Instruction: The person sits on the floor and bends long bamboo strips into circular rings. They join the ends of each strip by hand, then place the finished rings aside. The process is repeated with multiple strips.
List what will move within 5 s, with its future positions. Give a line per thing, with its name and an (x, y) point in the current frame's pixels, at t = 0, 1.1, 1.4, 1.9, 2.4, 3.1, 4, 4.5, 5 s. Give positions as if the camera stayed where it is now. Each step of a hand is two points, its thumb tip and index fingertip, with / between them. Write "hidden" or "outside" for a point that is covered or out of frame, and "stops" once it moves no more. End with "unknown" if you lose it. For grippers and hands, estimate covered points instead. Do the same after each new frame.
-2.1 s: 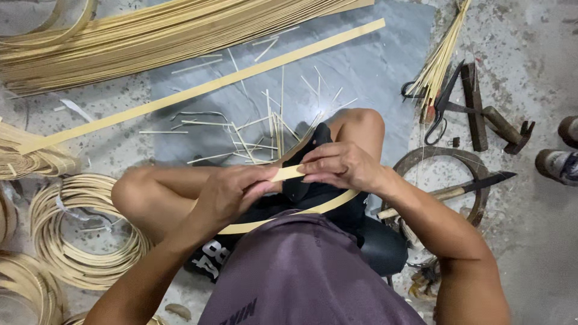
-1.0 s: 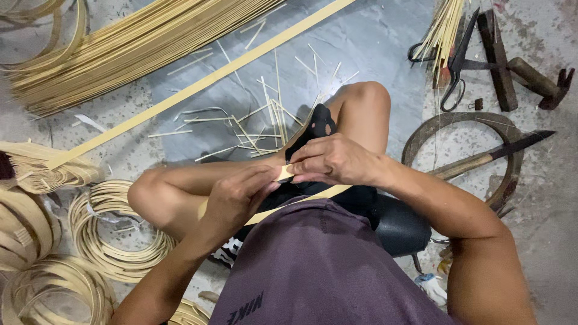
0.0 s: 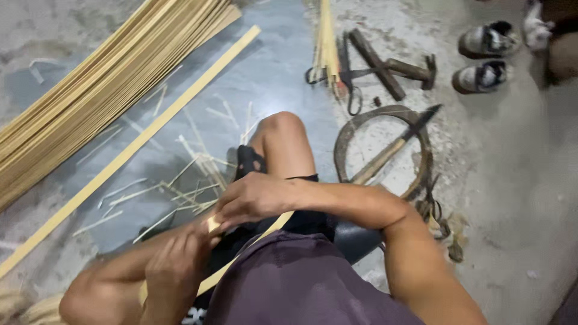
wide bamboo strip ring: (221, 248) (206, 236) (192, 248) (197, 250) (198, 250) (198, 247) (205, 241) (200, 249) (202, 250)
thin bamboo binding strip: hidden (311, 120) (274, 107) (262, 282) (171, 189) (239, 324) (174, 215) (214, 266) (198, 232)
left hand: (207, 243)/(199, 230) (169, 254)/(165, 220) (189, 244)/(186, 224) (196, 245)/(189, 229) (197, 246)/(193, 230) (193, 242)/(189, 228) (195, 245)/(182, 227) (188, 234)/(191, 225) (190, 233)/(200, 231)
right hand: (228, 232)/(221, 222) (313, 164)/(313, 166) (243, 212)/(243, 207) (214, 252)/(219, 243) (198, 210)/(206, 209) (191, 231)/(175, 223) (177, 224)/(180, 225) (210, 249)/(193, 243) (202, 211)/(202, 206)

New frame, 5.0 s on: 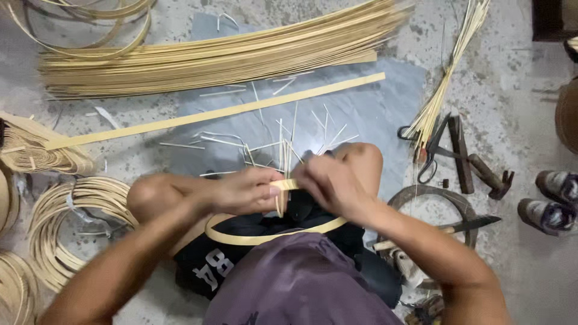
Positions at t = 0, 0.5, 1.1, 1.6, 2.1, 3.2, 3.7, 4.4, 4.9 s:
wide bamboo strip ring: (278, 212) (299, 208) (295, 208) (283, 198) (255, 92) (245, 134) (237, 152) (261, 137) (222, 97)
thin bamboo binding strip: (284, 197) (278, 150) (283, 174) (276, 198) (227, 86) (249, 148) (230, 131) (213, 122) (233, 136)
left hand: (280, 193)/(282, 196) (290, 198)/(293, 179) (279, 193)/(278, 181) (268, 163)/(276, 164) (160, 57)/(172, 65) (210, 108)/(217, 101) (247, 164)/(236, 154) (190, 114)/(198, 113) (217, 133)/(218, 128)
right hand: (298, 182)/(298, 178) (283, 171)/(287, 172) (280, 172)/(278, 174) (291, 180)/(276, 172) (327, 152)/(322, 137) (256, 158)/(243, 148) (227, 132)/(225, 131) (236, 148)/(222, 142) (243, 144)/(243, 132)

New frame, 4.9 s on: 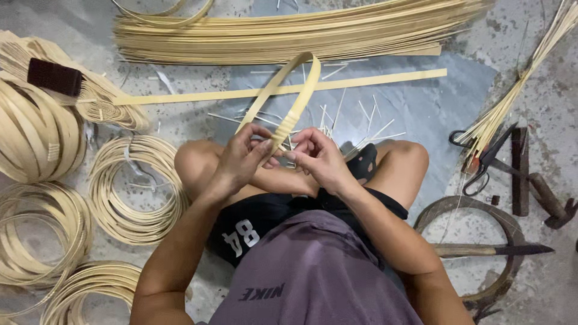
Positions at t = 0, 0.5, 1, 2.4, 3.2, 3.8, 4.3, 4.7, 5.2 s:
wide bamboo strip ring: (280, 108) (292, 122) (294, 134) (311, 131) (299, 149) (313, 91) (348, 137) (320, 71) (299, 118)
thin bamboo binding strip: (284, 146) (294, 145) (303, 154) hidden hidden hidden hidden hidden hidden
left hand: (271, 141)/(272, 136) (279, 151)/(278, 147) (286, 167)/(284, 161) (296, 124)/(308, 124) (247, 88)/(249, 82) (240, 79)/(240, 62) (280, 107)/(277, 73) (234, 84)/(229, 61) (270, 51)/(250, 21)
right hand: (293, 155)/(294, 143) (299, 151)/(296, 136) (298, 161)/(295, 160) (321, 159)/(318, 154) (371, 126)/(366, 103) (386, 120)/(391, 101) (376, 45)/(396, 44) (418, 55)/outside (391, 76)/(389, 49)

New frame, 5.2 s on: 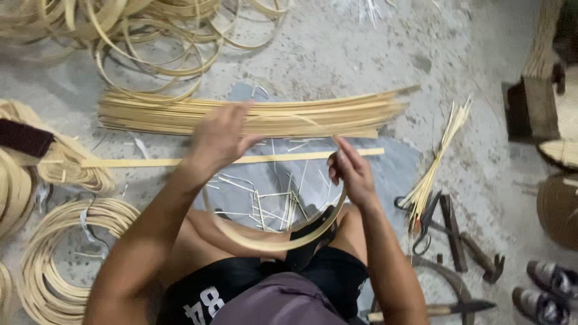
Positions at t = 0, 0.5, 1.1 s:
wide bamboo strip ring: (274, 182) (276, 172) (292, 133)
left hand: (254, 130)/(240, 109) (247, 112)/(237, 94) (230, 149)/(221, 122)
right hand: (343, 154)/(339, 135) (345, 160)/(346, 141) (356, 148)/(360, 129)

